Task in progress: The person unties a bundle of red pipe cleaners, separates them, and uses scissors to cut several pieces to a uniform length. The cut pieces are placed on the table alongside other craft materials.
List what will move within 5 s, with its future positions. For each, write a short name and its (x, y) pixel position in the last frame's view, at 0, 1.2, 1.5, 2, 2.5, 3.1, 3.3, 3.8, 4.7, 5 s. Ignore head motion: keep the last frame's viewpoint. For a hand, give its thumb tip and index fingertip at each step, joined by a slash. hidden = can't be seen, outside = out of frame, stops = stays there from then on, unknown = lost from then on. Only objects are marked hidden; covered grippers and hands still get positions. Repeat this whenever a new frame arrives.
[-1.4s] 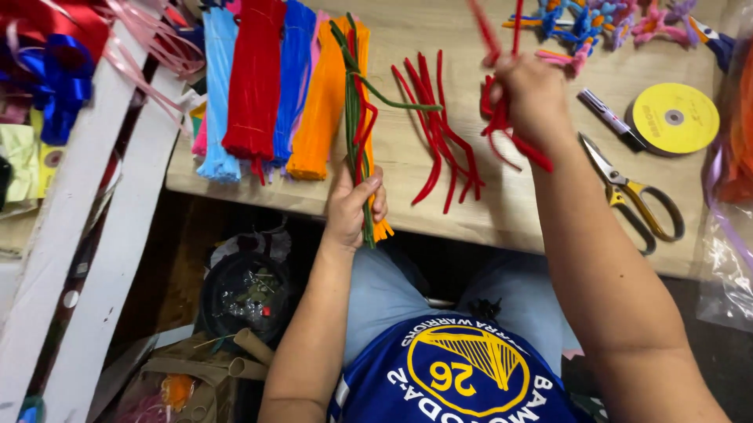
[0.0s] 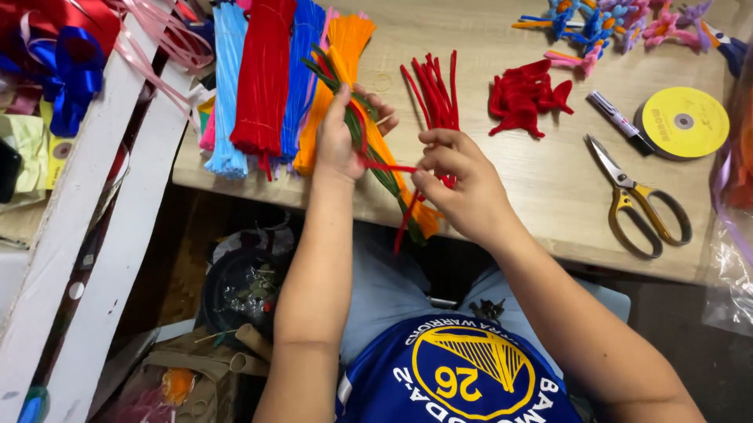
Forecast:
green and orange pipe cleaner bundle: (371, 147) (360, 24) outside outside outside outside outside outside hidden hidden
thick red pipe cleaner bundle: (264, 76) (264, 76) (264, 76) (264, 76) (264, 76) (264, 76) (270, 71) (236, 49) (400, 168) (397, 172)
red pipe cleaner: (414, 176) (582, 218) (580, 210) (576, 211) (459, 181) (514, 184) (558, 173) (554, 178) (464, 148) (470, 140)
left hand: (345, 83)/(363, 92) outside outside outside (451, 133)/(458, 136) (307, 67)/(318, 63) (261, 34)/(224, 30) outside (419, 168)/(408, 145) (411, 169)/(400, 146)
right hand: (417, 174)/(420, 171) (596, 190)/(590, 203) (586, 193)/(586, 197) (582, 190)/(580, 198) (461, 186)/(456, 185) (507, 183)/(493, 184) (556, 173)/(544, 175) (552, 179)/(541, 183) (429, 168)/(431, 166) (438, 170)/(436, 171)

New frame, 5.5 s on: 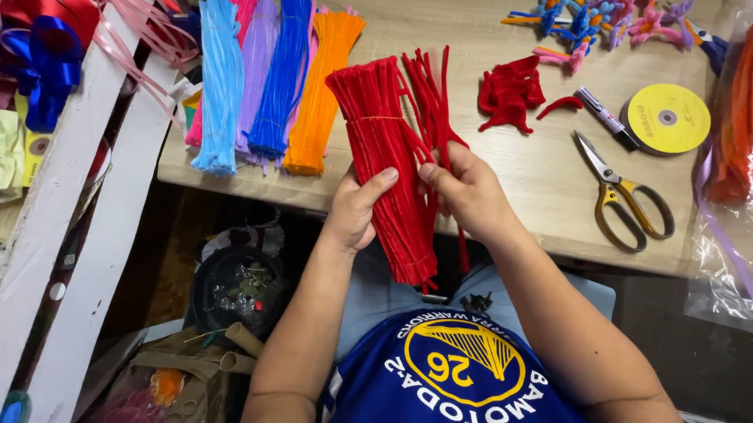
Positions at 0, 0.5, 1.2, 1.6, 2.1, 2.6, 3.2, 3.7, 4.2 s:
thick red pipe cleaner bundle: (385, 172) (375, 178) (331, 189) (348, 189) (367, 185) (364, 185) (363, 185) (366, 185) (369, 186)
red pipe cleaner: (447, 159) (443, 176) (490, 104) hidden hidden hidden hidden hidden hidden
left hand: (401, 169)/(391, 147) (403, 172)/(388, 156) (323, 167)/(329, 159) (348, 165)/(355, 153) (375, 174)/(383, 152) (380, 170)/(378, 155) (377, 171)/(374, 159) (382, 174)/(377, 162) (387, 166)/(382, 156)
right hand: (424, 169)/(422, 172) (410, 170)/(405, 190) (478, 74)/(464, 67) (448, 112)/(438, 100) (397, 186)/(394, 181) (397, 193)/(397, 192) (396, 188)/(397, 180) (396, 196)/(397, 195) (399, 185)/(393, 186)

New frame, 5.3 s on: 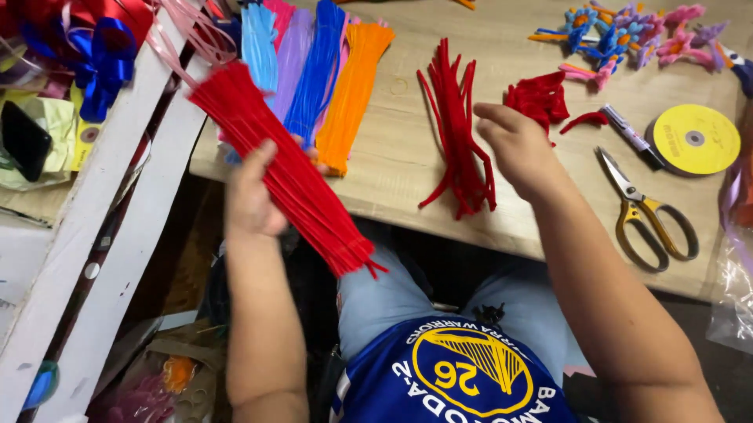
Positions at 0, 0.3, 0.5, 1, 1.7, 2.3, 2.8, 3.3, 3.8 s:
thick red pipe cleaner bundle: (286, 170) (265, 96) (298, 70) (314, 31) (301, 70) stops
red pipe cleaner: hidden hidden hidden hidden hidden hidden (421, 132) (402, 90) (408, 131)
left hand: (272, 144)/(296, 143) (275, 39)/(274, 25) (300, 34)/(265, 9) (310, 61)/(295, 27) (448, 117)/(427, 112) (442, 132)/(432, 134) (425, 125)/(422, 122) (404, 100)/(403, 99) (394, 117)/(391, 108)
right hand: (483, 123)/(474, 108) (543, 174)/(530, 160) (553, 196)/(542, 185) (552, 215)/(540, 208) (467, 170)/(472, 151) (479, 167)/(479, 150) (477, 172)/(476, 156) (487, 163)/(485, 152) (467, 202)/(463, 192)

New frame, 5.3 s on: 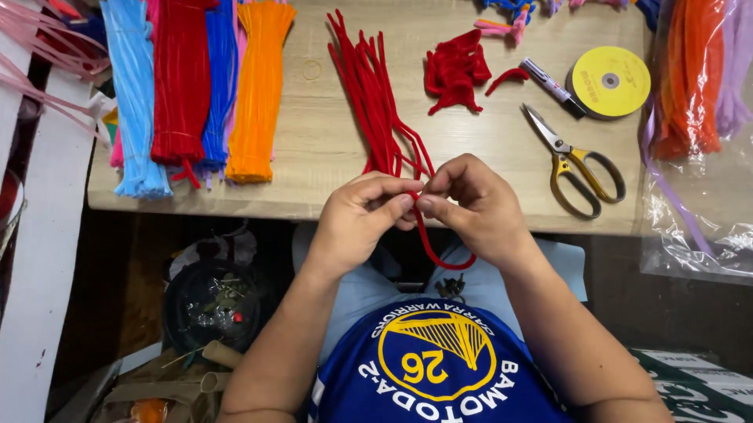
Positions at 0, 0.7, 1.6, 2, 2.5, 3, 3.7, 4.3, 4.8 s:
pile of loose red pipe cleaners: (373, 103) (373, 103) (373, 103) (373, 103) (372, 94) (324, 111) stops
red pipe cleaner: (433, 253) (418, 189) (408, 164) (412, 166) (465, 165) (448, 171) (394, 170) (400, 177) (414, 187)
yellow-handled scissors: (569, 157) (569, 157) (569, 157) (569, 157) (569, 157) (569, 157) (556, 165) (436, 225) (439, 205)
left hand: (411, 198)/(418, 181) (370, 151)/(375, 141) (347, 151)/(355, 144) (352, 159)/(359, 153) (424, 134)/(423, 126) (426, 169)/(433, 160) (394, 163)/(410, 169) (401, 170)/(413, 167) (414, 183)/(419, 185)
right hand: (424, 205)/(434, 184) (427, 202)/(430, 176) (464, 175)/(461, 166) (474, 167)/(465, 164) (540, 160)/(530, 160) (473, 164)/(468, 158) (564, 192)/(573, 184) (457, 246)/(429, 237) (446, 226)/(424, 220)

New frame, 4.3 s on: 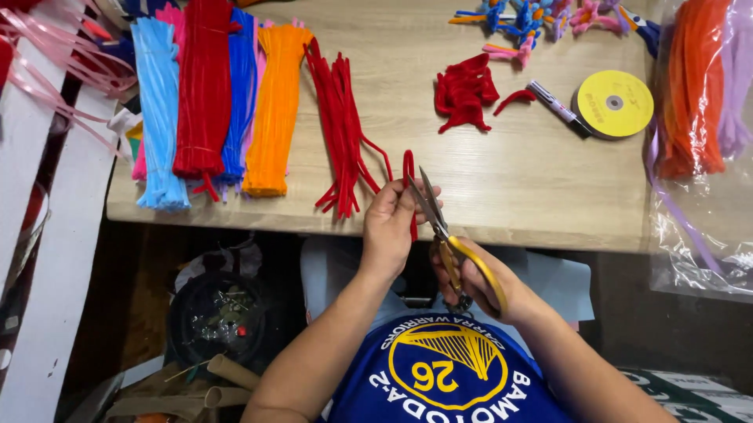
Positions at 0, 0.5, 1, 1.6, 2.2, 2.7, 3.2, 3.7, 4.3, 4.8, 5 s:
red pipe cleaner: (409, 194) (423, 203) (408, 127) hidden hidden hidden hidden hidden hidden hidden hidden
red pipe cleaner: hidden hidden hidden hidden (464, 182) (505, 193) (495, 206) (451, 238) (449, 233) (419, 198) (422, 203)
yellow-handled scissors: (447, 241) (452, 221) (510, 200) (538, 185) (544, 191) stops
left hand: (411, 187)/(422, 185) (423, 200)/(428, 202) (416, 120)/(414, 117) (328, 121)/(326, 128) (437, 200)/(440, 192) (402, 229)/(405, 222) (379, 190)/(370, 189) (425, 203)/(427, 181) (417, 195)/(420, 182) (365, 172)/(374, 168) (366, 175)/(377, 171)
right hand: (466, 262)/(438, 252) (456, 242)/(433, 236) (492, 216)/(489, 218) (539, 206)/(553, 181) (505, 167)/(483, 158) (572, 170)/(559, 158) (581, 180)/(581, 159) (439, 212)/(440, 198) (441, 214)/(444, 191) (468, 220)/(463, 203) (468, 231)/(465, 209)

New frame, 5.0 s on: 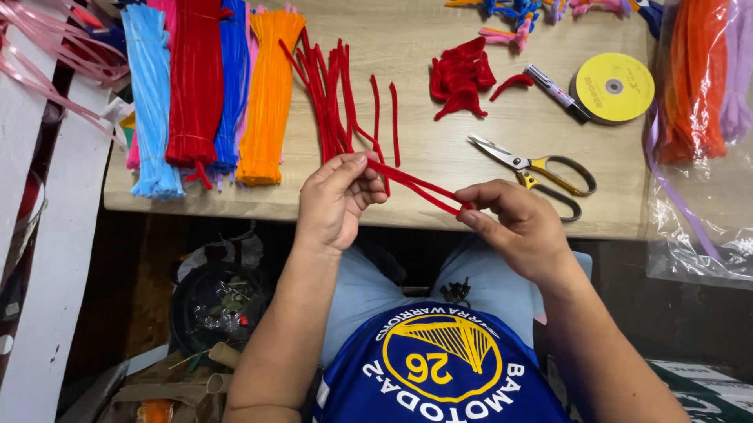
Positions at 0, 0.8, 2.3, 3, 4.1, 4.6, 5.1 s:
red pipe cleaner: (418, 188) (418, 201) (400, 187) (410, 186) hidden hidden hidden
yellow-handled scissors: (529, 169) (529, 169) (447, 233) (446, 222) (569, 167) (564, 164) (563, 163)
left hand: (361, 160)/(372, 156) (362, 177)/(353, 150) (399, 180)/(420, 185) (411, 187)/(420, 205) (380, 125)/(380, 100) (366, 124)/(336, 125) (322, 101)/(323, 106)
right hand: (463, 215)/(460, 194) (469, 194)/(461, 190) (471, 252)/(445, 257) (462, 227)/(443, 244) (570, 189)/(587, 177) (575, 163)/(588, 157) (554, 170)/(555, 163)

